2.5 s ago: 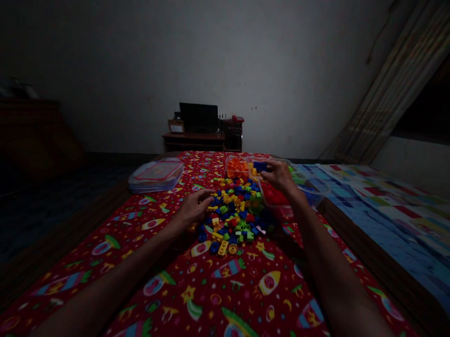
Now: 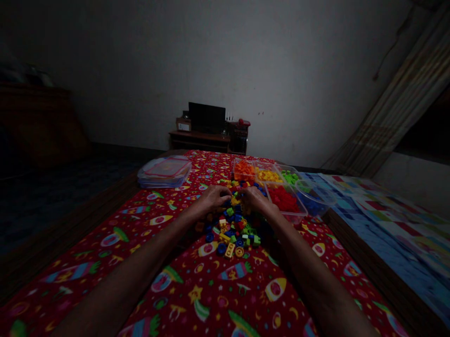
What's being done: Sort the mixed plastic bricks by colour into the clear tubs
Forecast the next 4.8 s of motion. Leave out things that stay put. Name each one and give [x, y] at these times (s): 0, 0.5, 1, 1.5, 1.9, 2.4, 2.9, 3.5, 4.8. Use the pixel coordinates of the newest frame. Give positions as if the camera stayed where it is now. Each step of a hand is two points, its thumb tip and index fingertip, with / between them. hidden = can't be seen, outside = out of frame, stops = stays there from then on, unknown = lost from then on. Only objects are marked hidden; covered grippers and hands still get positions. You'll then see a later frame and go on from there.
blue brick: hidden [238, 189] [243, 186] [248, 182] [308, 178] hidden hidden hidden hidden
left hand: [230, 197]/[232, 198] [222, 203]/[226, 202] [229, 192]/[227, 198] [231, 187]/[225, 196] [235, 200]/[234, 198] [275, 263]/[283, 257] [241, 213]/[244, 212] [236, 207]/[237, 208] [231, 217]/[232, 218]
right hand: [244, 198]/[239, 198] [239, 186]/[238, 193] unknown

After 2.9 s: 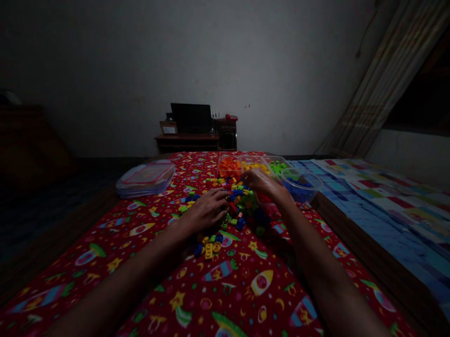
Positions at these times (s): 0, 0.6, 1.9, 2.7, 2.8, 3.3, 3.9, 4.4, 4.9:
bunch of green bricks: hidden hidden [221, 203] [217, 193] [218, 193] [269, 159] hidden hidden hidden
left hand: [225, 211]/[229, 209] [219, 206]/[221, 207] [217, 216]/[218, 217] [218, 198]/[216, 200] [218, 197]/[215, 198] [210, 188]/[209, 194] [209, 188]/[209, 194] [213, 200]/[217, 200] [213, 203]/[218, 196]
right hand: [249, 183]/[241, 183] [238, 196]/[236, 192] [227, 217]/[229, 218] [213, 197]/[216, 200] [215, 195]/[217, 198] [266, 160]/[267, 160] [273, 149]/[273, 148] [241, 179]/[237, 182] [224, 201]/[219, 191]

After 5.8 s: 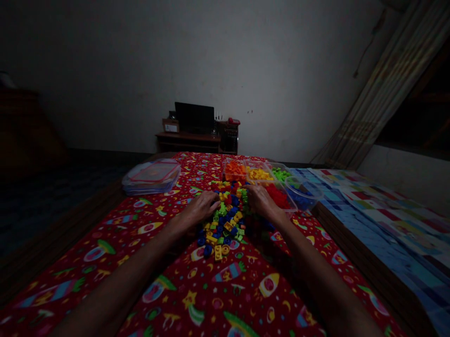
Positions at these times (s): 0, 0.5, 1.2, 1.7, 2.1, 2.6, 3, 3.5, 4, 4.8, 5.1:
left hand: [219, 203]/[219, 203] [218, 206]/[220, 202] [225, 211]/[224, 195] [224, 202]/[221, 182] [226, 209]/[226, 190] [228, 210]/[227, 193] [227, 209]/[226, 194] [224, 190]/[219, 182] [216, 185]/[220, 189] [220, 195]/[221, 198] [222, 220]/[223, 215]
right hand: [249, 198]/[240, 191] [239, 206]/[232, 198] [254, 203]/[247, 198] [252, 203]/[243, 198] [249, 204]/[239, 199] [246, 197]/[237, 188] [280, 161]/[276, 155] [232, 194]/[223, 185] [259, 178]/[261, 180] [247, 191]/[246, 193] [246, 200]/[243, 202]

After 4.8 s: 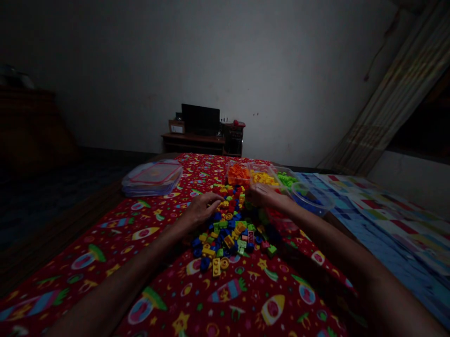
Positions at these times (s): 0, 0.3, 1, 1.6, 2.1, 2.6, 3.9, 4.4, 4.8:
bunch of green bricks: hidden hidden hidden hidden [234, 216] [241, 206] [290, 170] hidden hidden
left hand: [222, 201]/[223, 203] [222, 228]/[224, 222] [230, 219]/[236, 209] [234, 227]/[235, 222] [229, 220]/[231, 214] [228, 198]/[231, 195] [199, 196]/[202, 195] [198, 195]/[198, 198] unknown
right hand: [250, 196]/[250, 199] [250, 206]/[247, 208] [241, 221]/[237, 215] [247, 225]/[244, 222] [241, 221]/[236, 213] [237, 211]/[240, 213] [288, 172]/[288, 171] [253, 177]/[254, 182] [228, 207]/[231, 209]

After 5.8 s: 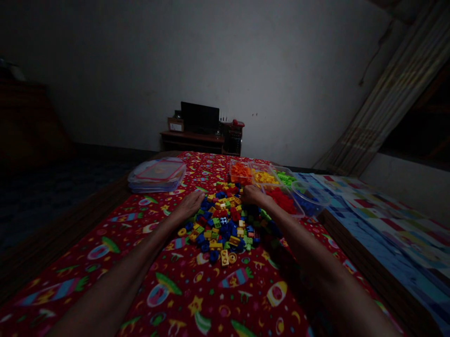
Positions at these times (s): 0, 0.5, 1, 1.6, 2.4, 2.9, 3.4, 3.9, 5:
bunch of green bricks: hidden hidden hidden hidden [239, 198] [245, 197] [243, 196] [241, 196] [270, 173]
left hand: [205, 195]/[207, 199] [205, 195]/[209, 196] [216, 194]/[218, 194] [248, 225]/[252, 218] [220, 205]/[227, 200] [224, 205]/[225, 206] [221, 208]/[229, 208] [234, 200]/[232, 198] [199, 190]/[202, 190]
right hand: [243, 198]/[243, 197] [236, 194]/[235, 191] [249, 186]/[245, 189] [251, 201]/[250, 204] [239, 199]/[242, 204] [240, 190]/[238, 196] [242, 209]/[243, 204] [241, 201]/[241, 204] [268, 175]/[267, 175]

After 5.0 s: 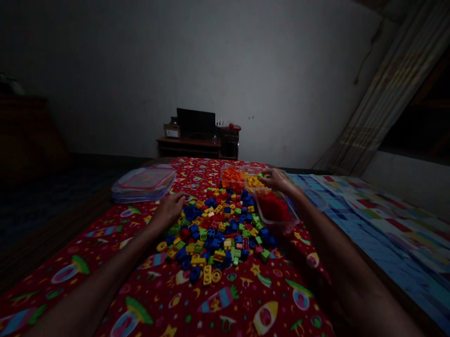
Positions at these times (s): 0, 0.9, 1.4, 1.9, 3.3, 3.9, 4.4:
left hand: [186, 197]/[190, 197] [181, 200]/[186, 200] [181, 201]/[188, 200] [181, 204]/[188, 203] [215, 218]/[220, 217] [213, 202]/[213, 197] [213, 199]/[212, 201]
right hand: [260, 179]/[259, 179] [248, 177]/[245, 179] [223, 211]/[224, 211] [232, 197]/[226, 193] [224, 213]/[223, 210] [220, 203]/[217, 199] [213, 213]/[212, 209]

